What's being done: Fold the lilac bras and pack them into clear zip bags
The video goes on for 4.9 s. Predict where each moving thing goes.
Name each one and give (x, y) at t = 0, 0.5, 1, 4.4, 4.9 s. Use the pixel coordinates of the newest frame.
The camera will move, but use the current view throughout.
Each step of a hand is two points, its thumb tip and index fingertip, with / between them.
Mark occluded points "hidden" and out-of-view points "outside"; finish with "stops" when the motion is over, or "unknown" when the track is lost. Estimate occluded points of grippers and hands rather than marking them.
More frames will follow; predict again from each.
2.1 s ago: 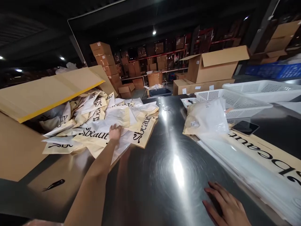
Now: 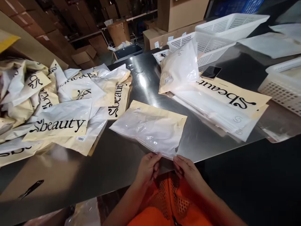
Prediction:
cream and clear zip bag: (150, 128) (157, 134) (158, 126) (165, 136) (155, 129)
right hand: (173, 154)/(180, 168) (206, 139)/(208, 151) (180, 134)/(185, 131) unknown

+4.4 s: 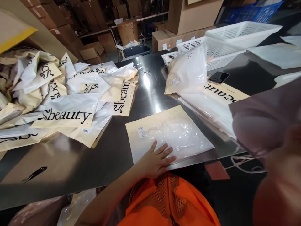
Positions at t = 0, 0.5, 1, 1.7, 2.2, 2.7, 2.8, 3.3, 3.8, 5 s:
cream and clear zip bag: (168, 135) (161, 127) stops
lilac bra: hidden (160, 140) (159, 139) (162, 141) (157, 144) (159, 142) (160, 143) (163, 141) (164, 145) (162, 122)
small clear plastic wrapper: hidden hidden hidden (176, 112) (61, 179) hidden hidden hidden hidden hidden
left hand: (168, 169)/(176, 158) (144, 166)/(146, 166) (147, 147)/(150, 146) (148, 163)/(153, 149) (86, 164)/(92, 154) unknown

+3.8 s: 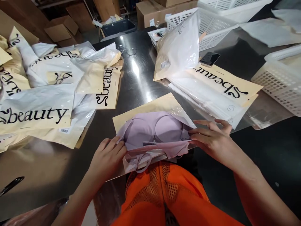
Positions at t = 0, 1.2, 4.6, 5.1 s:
cream and clear zip bag: (150, 116) (150, 116) (142, 113) (159, 116)
lilac bra: (155, 137) (150, 114) (166, 154) (165, 139)
left hand: (120, 149)/(124, 150) (104, 144)/(98, 131) (145, 108)/(149, 110) (155, 141)/(156, 142)
right hand: (192, 139)/(192, 141) (203, 114)/(201, 109) (167, 149)/(163, 153) unknown

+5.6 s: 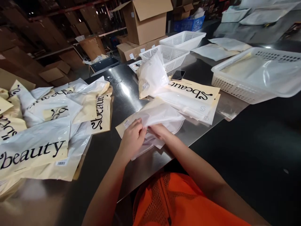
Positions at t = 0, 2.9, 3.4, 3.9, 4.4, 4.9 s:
cream and clear zip bag: (150, 121) (219, 50) stops
cream and clear zip bag: (99, 115) (99, 116) (117, 120) (138, 124) (145, 139) (145, 140)
left hand: (145, 127)/(144, 135) (96, 126)/(100, 127) unknown
right hand: (145, 123)/(144, 123) (155, 142)/(153, 135) (156, 147)/(155, 136) (180, 122)/(176, 121) (171, 127)/(173, 134) (181, 128)/(188, 136)

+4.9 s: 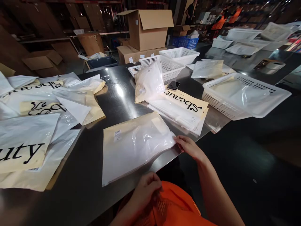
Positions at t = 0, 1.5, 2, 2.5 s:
cream and clear zip bag: (136, 146) (141, 143) (132, 151) (134, 152)
right hand: (173, 137)/(178, 145) (138, 182)/(139, 192) (177, 130)/(179, 139) (159, 147)/(157, 152)

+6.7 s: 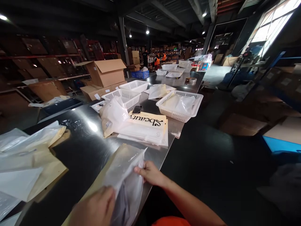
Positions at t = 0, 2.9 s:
cream and clear zip bag: (115, 185) (113, 195)
left hand: (102, 184)/(101, 199) outside/(124, 200)

